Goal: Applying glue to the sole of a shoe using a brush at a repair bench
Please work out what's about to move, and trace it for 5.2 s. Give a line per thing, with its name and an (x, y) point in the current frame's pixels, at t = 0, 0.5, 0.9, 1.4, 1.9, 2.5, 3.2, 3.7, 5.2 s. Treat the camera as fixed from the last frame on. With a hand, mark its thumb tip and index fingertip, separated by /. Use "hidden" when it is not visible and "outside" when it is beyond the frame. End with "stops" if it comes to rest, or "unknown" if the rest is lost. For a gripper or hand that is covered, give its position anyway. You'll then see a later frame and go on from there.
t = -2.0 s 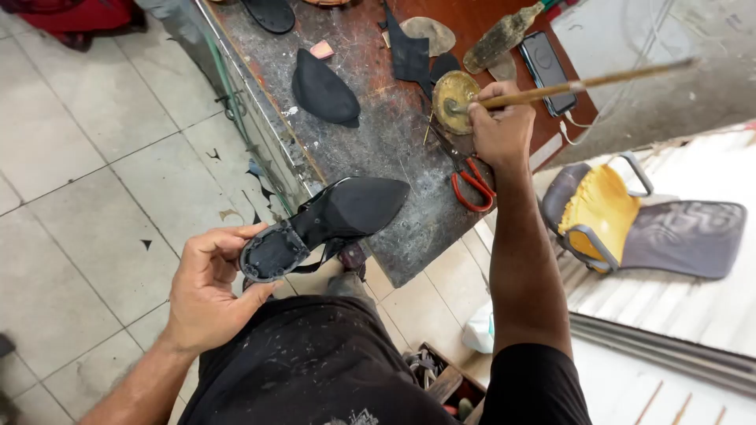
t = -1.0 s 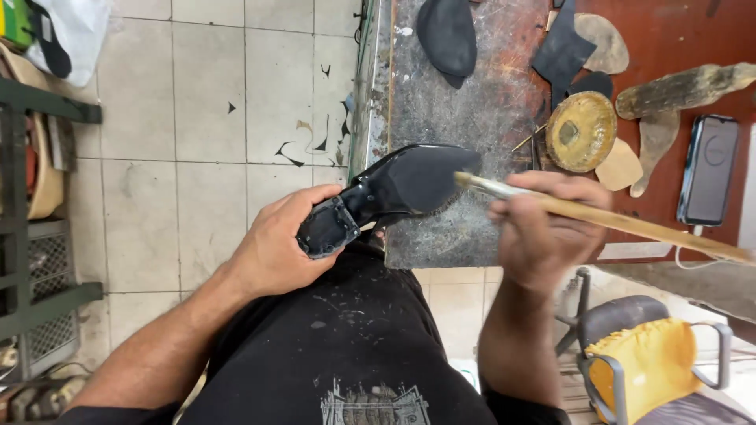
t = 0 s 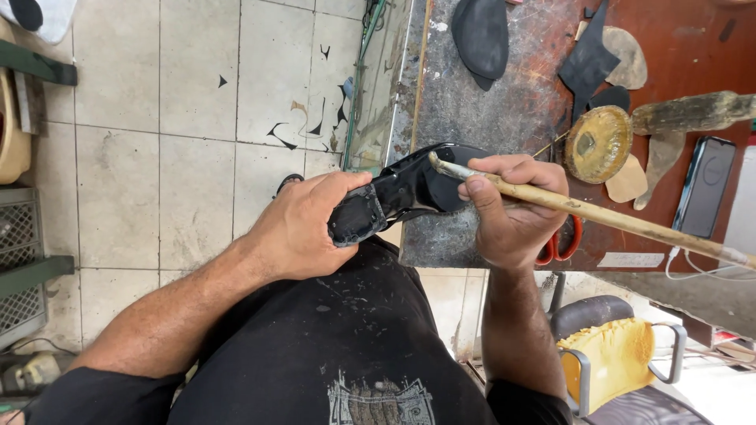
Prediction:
black pointed shoe: (405, 189) (407, 186) (411, 184) (411, 186) (410, 183) (412, 187) (379, 159) (380, 168) (401, 176)
long wooden-handled brush: (593, 214) (585, 206) (590, 232) (600, 205) (591, 223) (622, 216) (755, 177) outside (656, 217)
left hand: (355, 233)/(372, 174) (350, 232)/(370, 174) (348, 229)/(369, 173) (348, 230)/(371, 175) (349, 227)/(370, 170) (351, 232)/(370, 170) (338, 219)/(323, 155) (342, 231)/(331, 167) (349, 236)/(352, 172)
right hand: (478, 171)/(513, 178) (468, 188)/(503, 186) (483, 220)/(503, 222) (496, 160)/(531, 167) (468, 203)/(498, 206) (491, 158)/(528, 169) (616, 145)/(622, 147) (688, 137)/(690, 153) (547, 151)/(566, 160)

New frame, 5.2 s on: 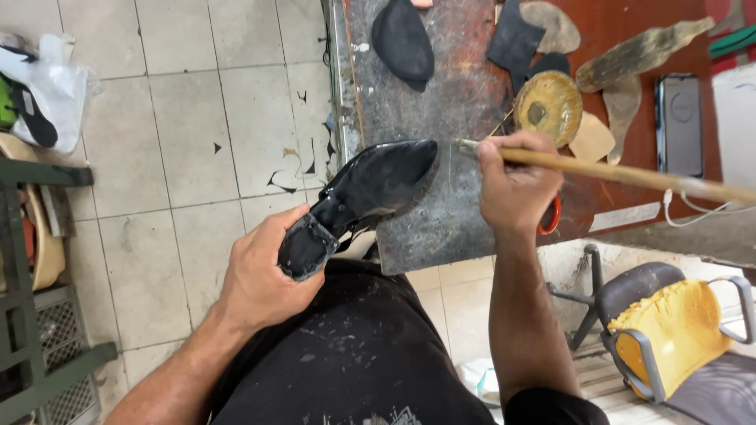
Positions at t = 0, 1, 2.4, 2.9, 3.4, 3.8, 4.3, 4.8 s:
black pointed shoe: (354, 195) (351, 195) (344, 183) (235, 241) (83, 183) (22, 166) (28, 114) outside
long wooden-handled brush: (605, 172) (707, 112) (617, 203) (715, 128) (463, 219) (655, 164) (371, 213) (198, 160)
left hand: (321, 261)/(307, 202) (311, 257)/(308, 199) (314, 226)/(303, 166) (144, 214)/(175, 171) (12, 141)/(88, 144) outside/(16, 126) outside/(20, 38) outside
right hand: (486, 137)/(505, 141) (597, 88)/(606, 103) (523, 194)/(522, 190) (528, 195)/(536, 180) (290, 154)/(293, 151) (516, 16)/(476, 32) (255, 120)/(255, 120) (107, 72)/(100, 72)

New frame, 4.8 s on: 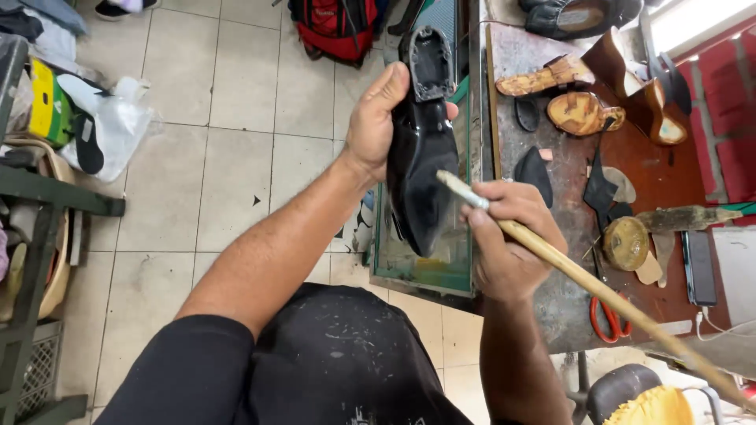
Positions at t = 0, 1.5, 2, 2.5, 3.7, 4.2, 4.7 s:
black pointed shoe: (423, 139) (404, 171) (399, 171) (424, 198) (570, 266) (530, 280) (528, 280)
long wooden-handled brush: (585, 281) (580, 264) (536, 289) (537, 331) (730, 252) (685, 337) (683, 322)
left hand: (400, 69)/(423, 87) (386, 101)/(414, 121) (385, 98)/(403, 118) (427, 137)/(437, 152) (549, 291)/(533, 252) (493, 308)/(495, 265) (491, 309)/(491, 266)
right hand: (473, 207)/(489, 213) (463, 215)/(471, 219) (426, 235)/(430, 242) (451, 283)/(454, 279) (665, 231)/(673, 239) (588, 297)/(599, 305) (590, 294)/(601, 302)

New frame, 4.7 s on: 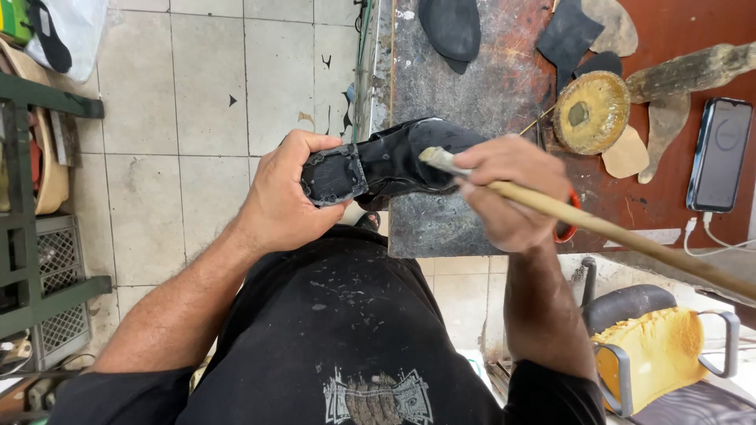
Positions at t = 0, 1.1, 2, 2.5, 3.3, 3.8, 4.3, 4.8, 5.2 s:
black pointed shoe: (395, 162) (391, 162) (342, 154) (352, 150) (363, 152) (357, 155) (360, 166) (367, 171) (359, 151)
long wooden-handled brush: (585, 221) (602, 204) (495, 129) (495, 129) (495, 129) (495, 129) (495, 129) (495, 129) (578, 129)
glue-crusted bottle: (693, 72) (693, 72) (693, 69) (656, 123) (625, 121) (630, 128) (688, 47) (689, 62) (689, 62)
left hand: (339, 199)/(335, 140) (336, 201)/(328, 145) (305, 207)/(269, 148) (313, 199)/(277, 143) (322, 198)/(295, 140) (319, 202)/(291, 144) (320, 214)/(294, 160) (330, 218)/(304, 163) (317, 200)/(296, 134)
right hand: (468, 179)/(474, 190) (512, 172)/(529, 175) (643, 80)/(748, 58) (671, 148)/(692, 102) (652, 151)/(675, 112) (657, 147)/(661, 122) (650, 54)/(707, 42) (485, 192)/(503, 196) (523, 210)/(548, 181)

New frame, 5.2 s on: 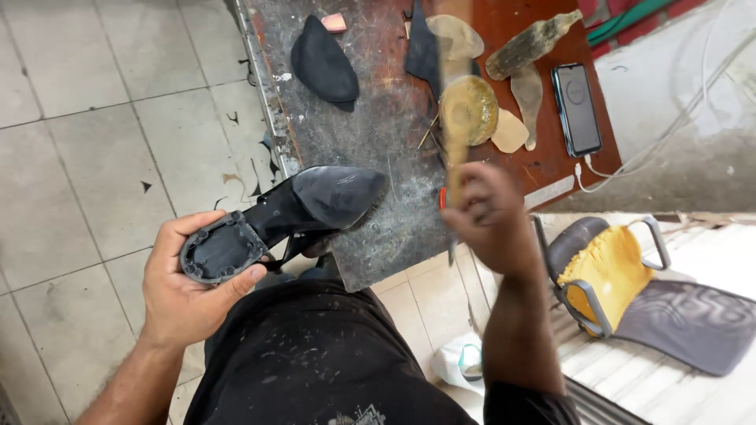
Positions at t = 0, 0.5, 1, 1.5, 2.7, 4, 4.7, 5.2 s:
black pointed shoe: (283, 213) (309, 186) (302, 177) (262, 220) (218, 236) outside outside (154, 323)
long wooden-handled brush: (456, 136) (593, 128) (594, 115) (484, 183) (458, 138) outside (541, 209) (467, 306)
left hand: (260, 270)/(218, 219) (289, 241)/(247, 189) (287, 230)/(239, 187) (246, 276)/(197, 242) (204, 291)/(155, 261) (23, 16)/outside outside (126, 383)/(54, 343)
right hand: (444, 211)/(452, 182) (499, 115)/(508, 107) (535, 96)/(547, 101) (418, 186)/(437, 176) (397, 129)/(399, 122) outside (530, 196)/(536, 197) (409, 280)/(425, 267)

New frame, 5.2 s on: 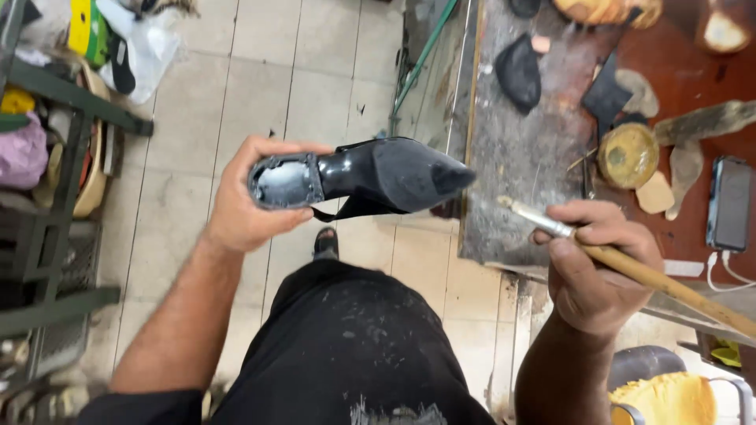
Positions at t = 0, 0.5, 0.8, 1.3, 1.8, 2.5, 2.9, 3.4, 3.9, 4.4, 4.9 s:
black pointed shoe: (357, 178) (349, 296) (354, 292) (330, 287) (320, 280) (316, 281) (316, 282) (313, 279) (314, 274) (317, 272) (319, 259)
long wooden-handled brush: (632, 269) (535, 370) (512, 392) (477, 385) (487, 373) (450, 386) (451, 388) (474, 341) (487, 327) (473, 369) (467, 368)
left hand: (315, 212)/(298, 155) (319, 269)/(338, 239) (332, 259)/(353, 234) (306, 256)/(330, 232) (293, 250)/(317, 225) (294, 249)/(318, 229) (294, 249)/(318, 229) (285, 248)/(313, 224) (286, 244)/(311, 219) (291, 240)/(318, 216) (297, 229)/(322, 208)
right hand: (560, 243)/(584, 236) (431, 340)/(442, 342) (397, 335)/(404, 339) (374, 321)/(381, 328) (383, 316)/(387, 321) (336, 331)/(343, 341) (331, 348)/(336, 361) (375, 331)/(376, 333) (389, 287)/(390, 301) (356, 318)/(359, 325) (333, 338)/(337, 351)

